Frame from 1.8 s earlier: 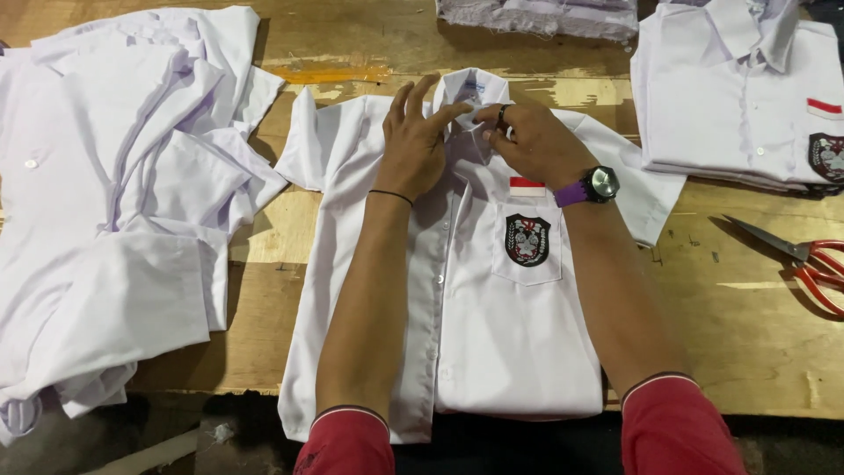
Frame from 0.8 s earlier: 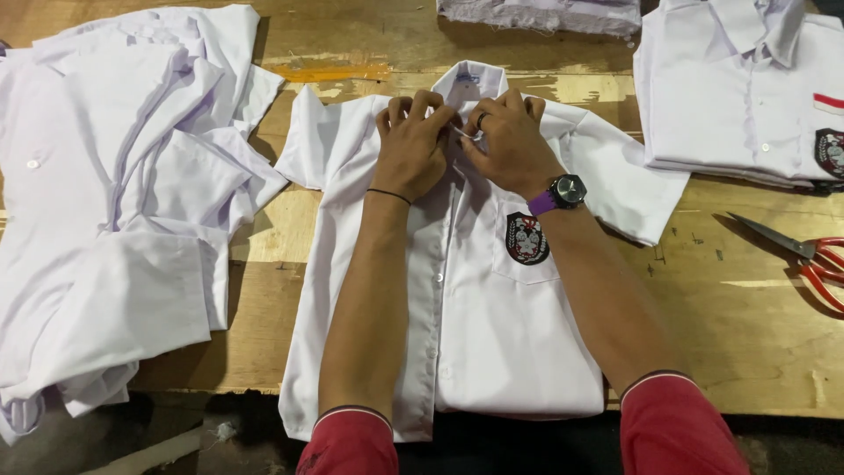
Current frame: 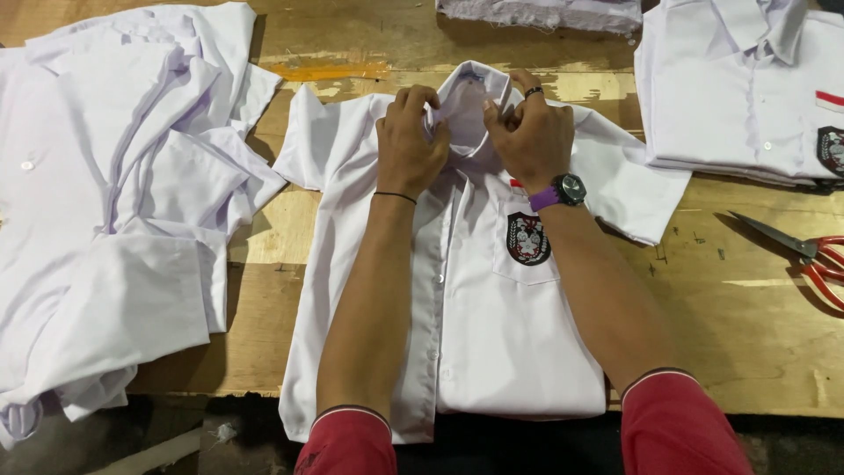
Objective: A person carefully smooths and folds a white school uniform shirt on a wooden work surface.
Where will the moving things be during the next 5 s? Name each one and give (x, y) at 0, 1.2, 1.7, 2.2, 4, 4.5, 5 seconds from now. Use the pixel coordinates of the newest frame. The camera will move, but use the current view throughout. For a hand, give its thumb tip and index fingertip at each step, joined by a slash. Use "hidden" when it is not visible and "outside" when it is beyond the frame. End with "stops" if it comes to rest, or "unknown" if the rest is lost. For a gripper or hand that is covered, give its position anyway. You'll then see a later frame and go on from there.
white short-sleeved uniform shirt with badge: (448, 251) (448, 252) (448, 250) (448, 251) (444, 270) stops
left hand: (440, 128)/(438, 109) (417, 126)/(427, 109) (416, 129)/(426, 105) (415, 123)/(417, 112) unknown
right hand: (490, 107)/(508, 77) (517, 105)/(501, 85) (515, 108)/(498, 93) (510, 114)/(494, 99) (510, 118)/(502, 102) stops

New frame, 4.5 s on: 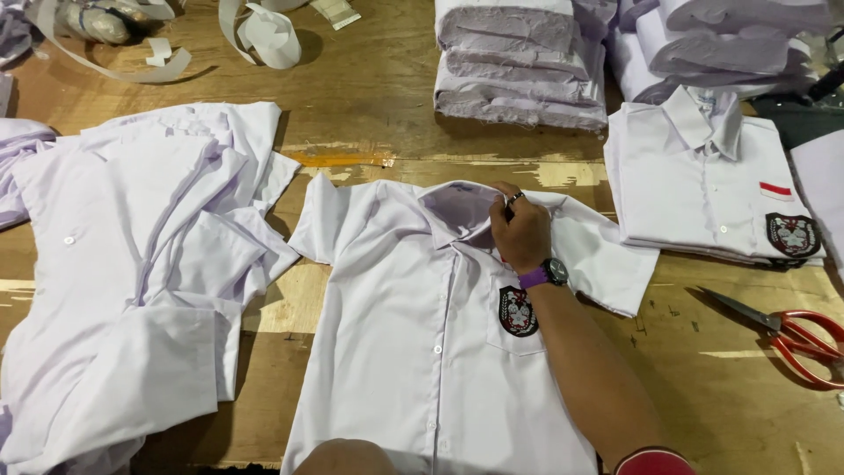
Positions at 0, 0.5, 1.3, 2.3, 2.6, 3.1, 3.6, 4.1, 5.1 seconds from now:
white short-sleeved uniform shirt with badge: (443, 335) (443, 336) (441, 327) (450, 315) (454, 309) (444, 312) (442, 320) (438, 325) (432, 324)
right hand: (498, 201)/(490, 186) (500, 200)/(494, 185) (502, 197)/(503, 173) (427, 152)/(438, 156) (437, 155)/(442, 155) (596, 274)/(595, 265) (454, 204)/(454, 169) (439, 207)/(462, 215) (435, 199)/(456, 201)

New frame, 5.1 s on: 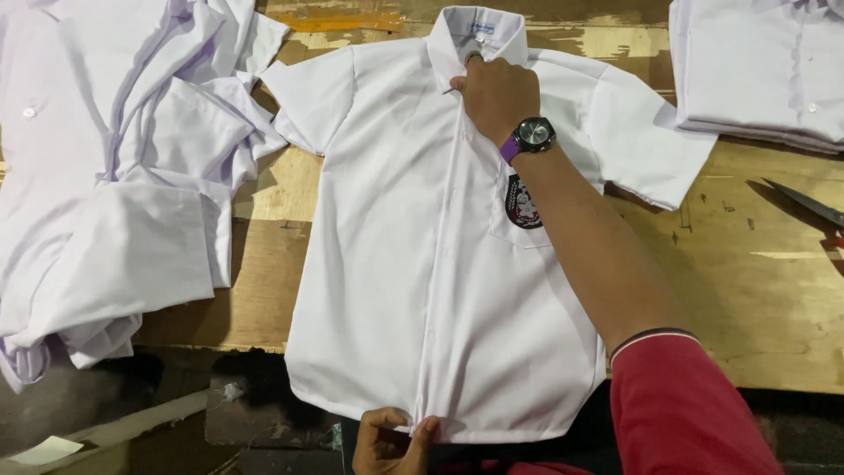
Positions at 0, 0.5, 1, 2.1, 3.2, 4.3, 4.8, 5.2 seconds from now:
white short-sleeved uniform shirt with badge: (447, 222) (469, 226) (460, 238) (449, 251) (477, 234) (476, 268) (471, 241) (482, 249)
left hand: (433, 414)/(407, 430) (499, 470)/(501, 459) (336, 380)/(346, 392) (442, 431)/(412, 352) (450, 412)/(451, 426) (470, 431)/(472, 458) (469, 419)/(468, 398) outside/(472, 461)
right hand: (455, 77)/(480, 81) (459, 90)/(479, 65) (379, 361)/(371, 325) (553, 337)/(554, 297) (611, 409)/(592, 393) (601, 427)/(589, 398) (598, 407)/(587, 400) (650, 401)/(636, 401)

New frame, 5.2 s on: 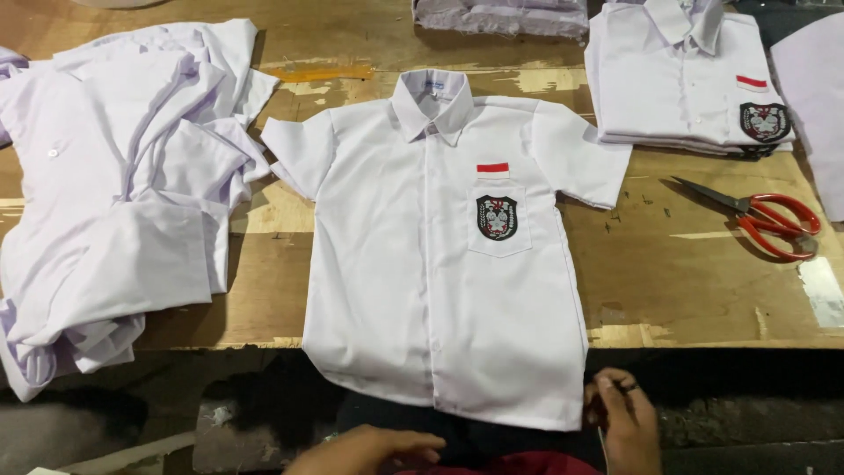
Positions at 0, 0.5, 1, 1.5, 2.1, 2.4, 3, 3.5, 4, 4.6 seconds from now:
left hand: outside/(444, 435) (371, 329)/(357, 301) (297, 85)/(309, 77) (303, 134)/(276, 116) (267, 115)/(251, 117) (270, 121)/(256, 118) (257, 111)/(245, 113) (216, 105)/(187, 101) (237, 121)/(209, 108) (233, 119)/(193, 101)
right hand: (606, 380)/(595, 382) (584, 253)/(578, 253) (539, 142)/(534, 145) (560, 137)/(579, 124) (596, 91)/(612, 106) (617, 124)/(628, 131) (647, 111)/(645, 111) (642, 115)/(643, 110) (634, 119)/(640, 117) (636, 115)/(641, 110)

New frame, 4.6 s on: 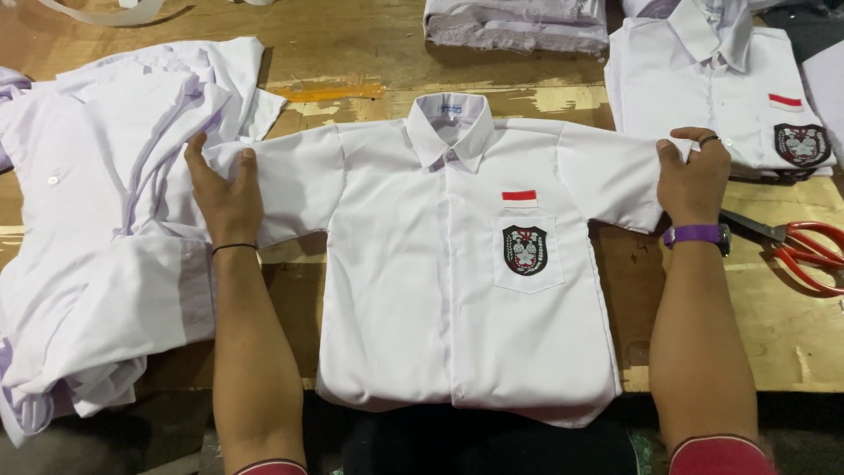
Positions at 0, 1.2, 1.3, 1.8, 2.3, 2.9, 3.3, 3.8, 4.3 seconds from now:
left hand: (242, 152)/(201, 134) (239, 155)/(229, 144) (243, 155)/(243, 158) (249, 154)/(241, 151) (245, 151)/(251, 167) (353, 165)/(330, 125) (352, 169)/(322, 143) (306, 297)/(297, 271) (345, 415)/(318, 387)
right hand: (665, 142)/(670, 137) (429, 121)/(444, 134) (438, 111)/(454, 132) (375, 132)/(371, 123) (360, 115)/(370, 131) (428, 134)/(444, 115) (437, 127)/(442, 104) (640, 221)/(655, 191) (611, 409)/(608, 400)

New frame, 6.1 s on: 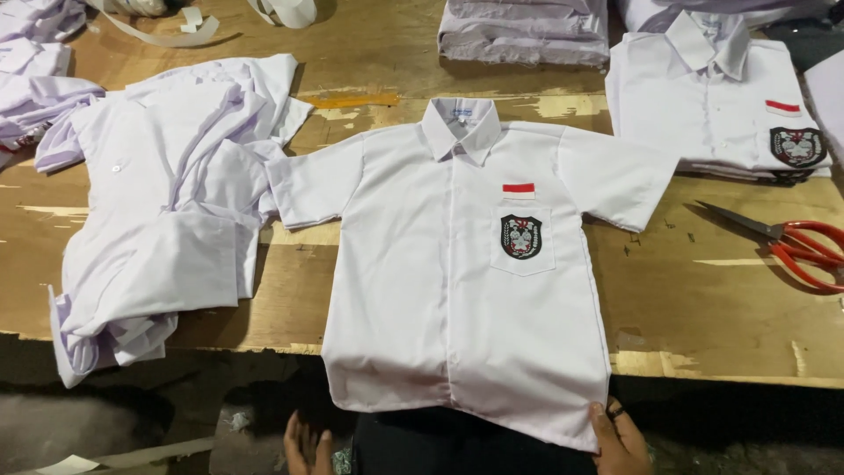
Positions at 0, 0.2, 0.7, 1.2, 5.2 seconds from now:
left hand: (328, 424)/(296, 406) (335, 407)/(313, 375) (340, 423)/(344, 401) (451, 416)/(459, 418) unknown
right hand: (595, 404)/(597, 397) (601, 401)/(593, 393) (596, 419)/(592, 419) (586, 428)/(597, 417) (564, 161)/(562, 152)

